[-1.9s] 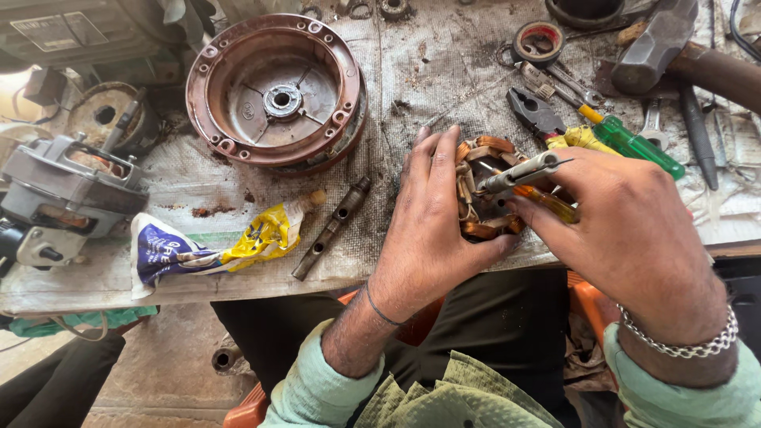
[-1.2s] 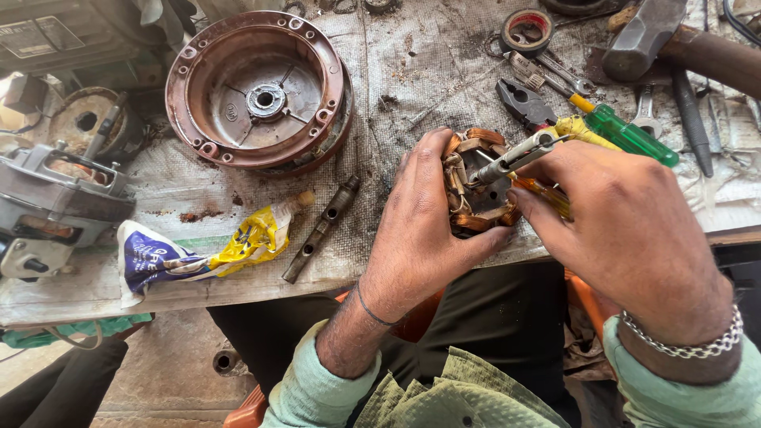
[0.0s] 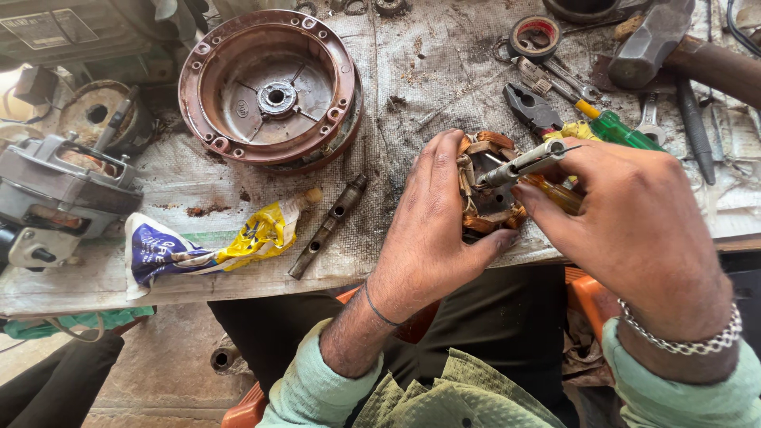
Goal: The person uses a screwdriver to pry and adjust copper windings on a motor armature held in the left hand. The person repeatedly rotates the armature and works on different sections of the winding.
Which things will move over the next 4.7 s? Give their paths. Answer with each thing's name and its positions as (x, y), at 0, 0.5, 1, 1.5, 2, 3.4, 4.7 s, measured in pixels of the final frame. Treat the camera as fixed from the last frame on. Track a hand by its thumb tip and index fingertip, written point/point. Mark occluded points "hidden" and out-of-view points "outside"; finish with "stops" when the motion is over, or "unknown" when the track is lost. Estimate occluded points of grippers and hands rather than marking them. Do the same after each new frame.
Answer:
copper-wound motor armature with shaft: (490, 183) (480, 179) (479, 181) (479, 186) (479, 179) (451, 174) (481, 190)
amber-handled tester screwdriver: (554, 193) (553, 191) (531, 194) (535, 205) (586, 186) (569, 205) (549, 226)
left hand: (506, 235)/(454, 128) (490, 243)/(432, 110) (501, 244)/(442, 111) (496, 236)/(428, 113) (494, 231)/(431, 108) (475, 220)/(443, 123) (510, 227)/(487, 160)
right hand: (525, 191)/(541, 169) (531, 200)/(536, 166) (511, 199)/(517, 169) (509, 205)/(519, 191) (577, 199)/(583, 166) (583, 221)/(561, 186) (563, 249)/(556, 220)

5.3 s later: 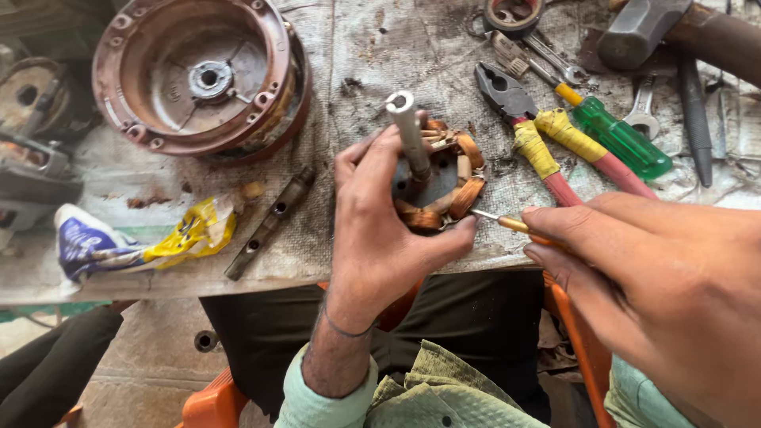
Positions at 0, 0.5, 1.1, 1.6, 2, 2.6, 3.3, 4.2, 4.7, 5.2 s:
copper-wound motor armature with shaft: (429, 176) (422, 181) (426, 179) (426, 178) (433, 182) (434, 179) (435, 178) (438, 179) (443, 175) (455, 177)
amber-handled tester screwdriver: (529, 231) (553, 237) (550, 230) (536, 234) (510, 222) (533, 230) (543, 226) (541, 232) (529, 219) (529, 219)
left hand: (469, 223)/(433, 127) (463, 234)/(427, 145) (467, 225)/(423, 123) (469, 223)/(426, 120) (479, 223)/(433, 138) (486, 222)/(428, 127) (486, 214)/(436, 129) (493, 221)/(435, 136) (492, 216)/(437, 134) (495, 220)/(456, 147)
right hand: (548, 256)/(540, 212) (562, 263)/(553, 214) (555, 257)/(548, 214) (542, 260)/(534, 220) (528, 247)/(531, 220) (536, 254)/(550, 227) (537, 246)/(551, 221) (545, 253)/(553, 227) (540, 248)/(547, 228) (540, 245)/(546, 225)

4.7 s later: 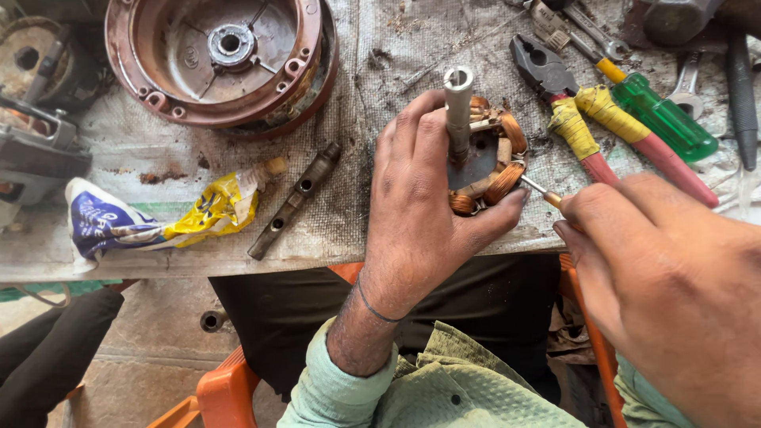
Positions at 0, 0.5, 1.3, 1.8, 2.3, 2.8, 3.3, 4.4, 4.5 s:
amber-handled tester screwdriver: (556, 202) (554, 202) (656, 248) (609, 264) (609, 256) (626, 250) (677, 233) (584, 277) (579, 272)
left hand: (516, 199)/(464, 112) (517, 202)/(485, 126) (531, 205)/(458, 111) (512, 203)/(459, 109) (510, 203)/(460, 114) (515, 204)/(453, 105) (499, 213)/(463, 105) (529, 198)/(457, 93) (527, 198)/(457, 98)
right hand: (566, 232)/(575, 211) (564, 229)/(571, 208) (582, 238)/(580, 207) (558, 232)/(556, 220) (548, 231)/(550, 212) (533, 214)/(535, 202) (610, 192)/(599, 193) (528, 226)/(556, 216) (526, 225)/(553, 216)

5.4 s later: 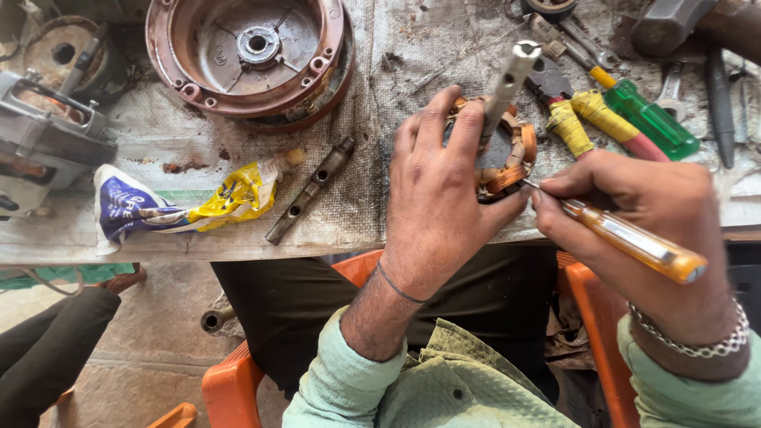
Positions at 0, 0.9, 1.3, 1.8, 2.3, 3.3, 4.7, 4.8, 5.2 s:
amber-handled tester screwdriver: (618, 234) (601, 254) (604, 247) (612, 223) (592, 260) (606, 234) (593, 271) stops
left hand: (519, 196)/(478, 105) (526, 192)/(466, 103) (521, 196)/(470, 103) (516, 195)/(473, 102) (532, 188)/(467, 104) (522, 204)/(476, 107) (522, 201)/(462, 95) (525, 202)/(465, 98) (524, 198)/(494, 91)
right hand: (541, 205)/(553, 187) (532, 221)/(554, 200) (531, 214)/(548, 192) (534, 212)/(548, 187) (527, 226)/(547, 208) (527, 218)/(543, 199) (529, 220)/(556, 213) (528, 215)/(554, 212) (531, 213)/(560, 211)

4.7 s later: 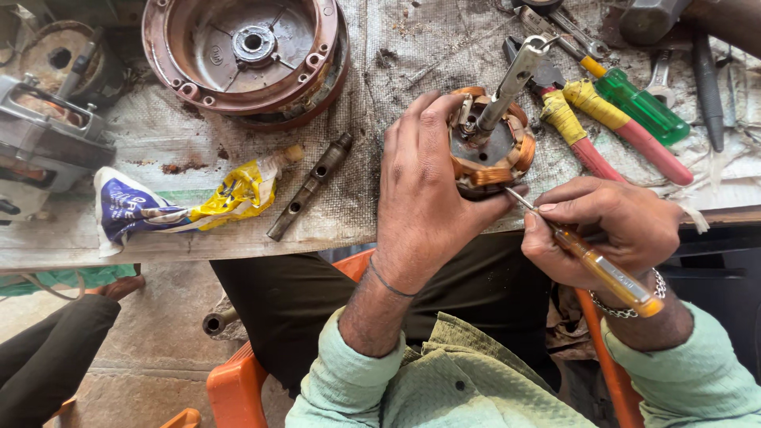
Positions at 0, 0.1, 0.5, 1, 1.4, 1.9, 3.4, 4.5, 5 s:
amber-handled tester screwdriver: (591, 258) (586, 256) (588, 257) (599, 242) (610, 220) (592, 255) (623, 244) (608, 201) (594, 204)
left hand: (519, 192)/(456, 89) (522, 193)/(459, 92) (520, 189)/(488, 83) (525, 194)/(491, 92) (520, 189)/(484, 94) (528, 186)/(473, 93) stops
right hand: (526, 210)/(552, 203) (525, 205)/(550, 201) (528, 203)/(556, 200) (534, 208)/(553, 190) (534, 192)/(547, 178) (539, 227)/(553, 205) (546, 216)/(556, 196) (531, 204)/(533, 184) (526, 203)/(532, 190)

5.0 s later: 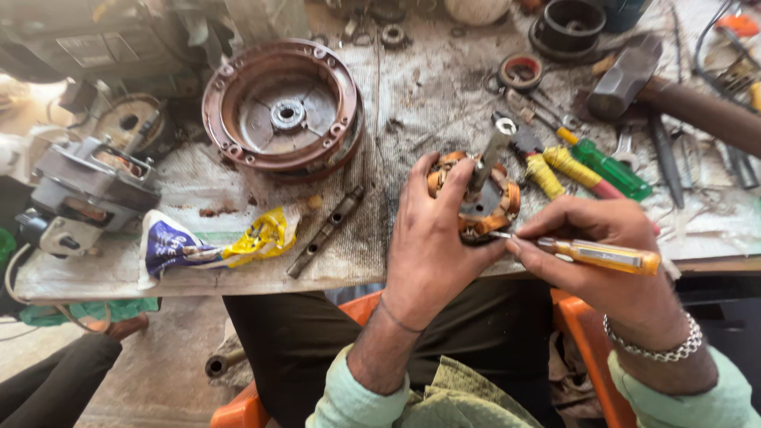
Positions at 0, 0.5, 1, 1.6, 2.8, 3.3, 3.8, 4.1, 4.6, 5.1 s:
amber-handled tester screwdriver: (583, 252) (589, 268) (583, 299) (568, 303) (600, 256) (580, 296) (551, 297) (565, 280) (564, 279) (567, 300)
left hand: (510, 243)/(468, 156) (500, 244)/(473, 158) (512, 242)/(471, 161) (504, 242)/(464, 178) (513, 237)/(471, 176) (502, 239)/(461, 168) (502, 238)/(464, 168) (502, 237)/(466, 167) (499, 229)/(466, 175) (500, 238)/(462, 168)
right hand: (521, 250)/(526, 238) (529, 266)/(538, 250) (530, 274)/(544, 262) (521, 262)/(544, 258) (529, 242)/(539, 231) (524, 265)/(538, 247) (505, 257)/(522, 243) (514, 251)/(527, 235) (513, 252)/(524, 235) (514, 263)/(533, 255)

